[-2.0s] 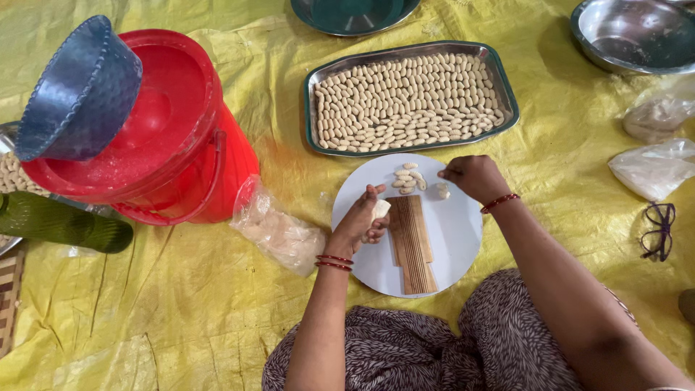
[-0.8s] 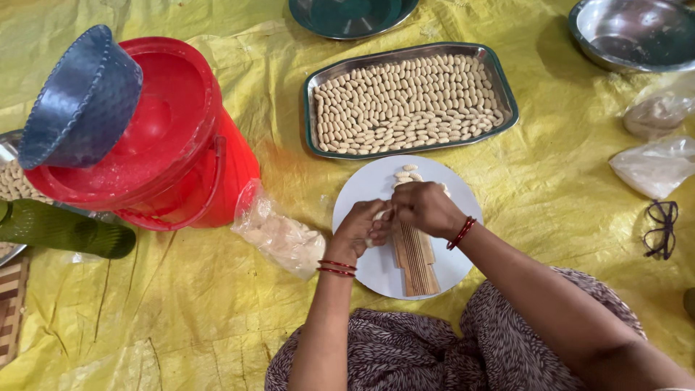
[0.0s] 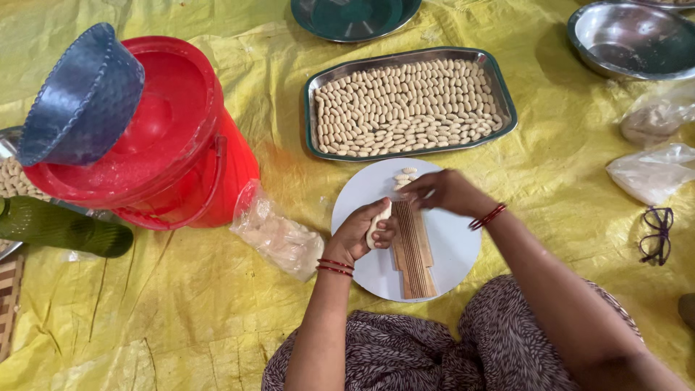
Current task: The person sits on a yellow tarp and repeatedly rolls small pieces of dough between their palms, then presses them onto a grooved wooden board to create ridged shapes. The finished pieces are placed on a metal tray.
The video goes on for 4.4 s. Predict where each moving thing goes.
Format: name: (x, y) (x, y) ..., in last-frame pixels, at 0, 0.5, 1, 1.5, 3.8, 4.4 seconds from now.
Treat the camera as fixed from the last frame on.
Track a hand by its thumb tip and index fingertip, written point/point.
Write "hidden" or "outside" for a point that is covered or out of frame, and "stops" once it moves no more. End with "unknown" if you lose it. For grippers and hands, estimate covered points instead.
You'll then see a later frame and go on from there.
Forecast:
long dough roll: (377, 224) (378, 233) (371, 228) (366, 206) (350, 224) (350, 224)
small dough piece: hidden hidden (391, 214) (400, 207) (380, 236) hidden
left hand: (384, 199)/(388, 211) (391, 203)/(395, 223) (385, 206)/(379, 227) (374, 207)/(369, 216) (341, 192)/(392, 175) (393, 214)/(389, 194)
right hand: (418, 208)/(405, 190) (398, 222)/(395, 208) (394, 223)/(382, 206) (400, 205)/(401, 215) (383, 204)/(370, 193) (417, 208)/(413, 201)

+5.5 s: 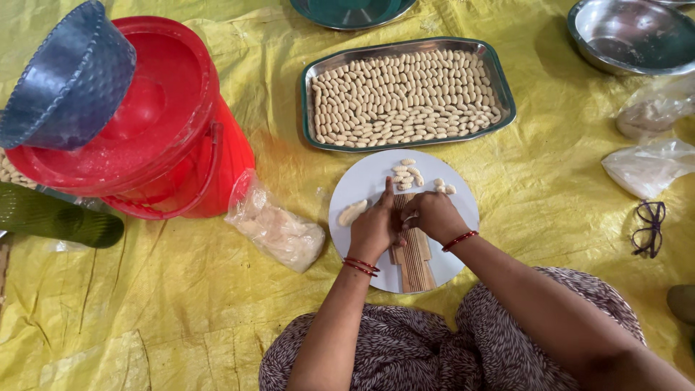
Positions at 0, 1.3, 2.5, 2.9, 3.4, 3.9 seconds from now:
small dough piece: hidden (403, 203) (387, 168) stops
left hand: (403, 243)/(385, 175) (402, 245)/(383, 176) (379, 191)/(372, 171) (371, 181)/(372, 169) (357, 186)/(395, 162) (330, 182)/(368, 156)
right hand: (408, 226)/(406, 218) (402, 196)/(404, 187) (433, 187)/(437, 179) (434, 184)/(434, 175) (347, 239)/(327, 194) (350, 249)/(337, 191)

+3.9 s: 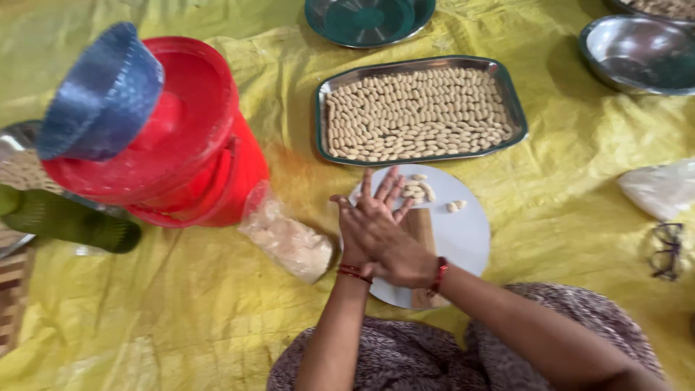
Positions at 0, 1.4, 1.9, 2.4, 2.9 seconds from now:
small dough piece: hidden (379, 233) (416, 205) hidden hidden
left hand: (341, 194)/(379, 170) (343, 197)/(388, 182) (408, 216)/(395, 203) (411, 246)/(398, 206) (410, 248)/(399, 207)
right hand: (359, 261)/(348, 203) (379, 238)/(365, 202) (418, 213)/(419, 203) (416, 240)/(418, 222) (413, 221)/(418, 201)

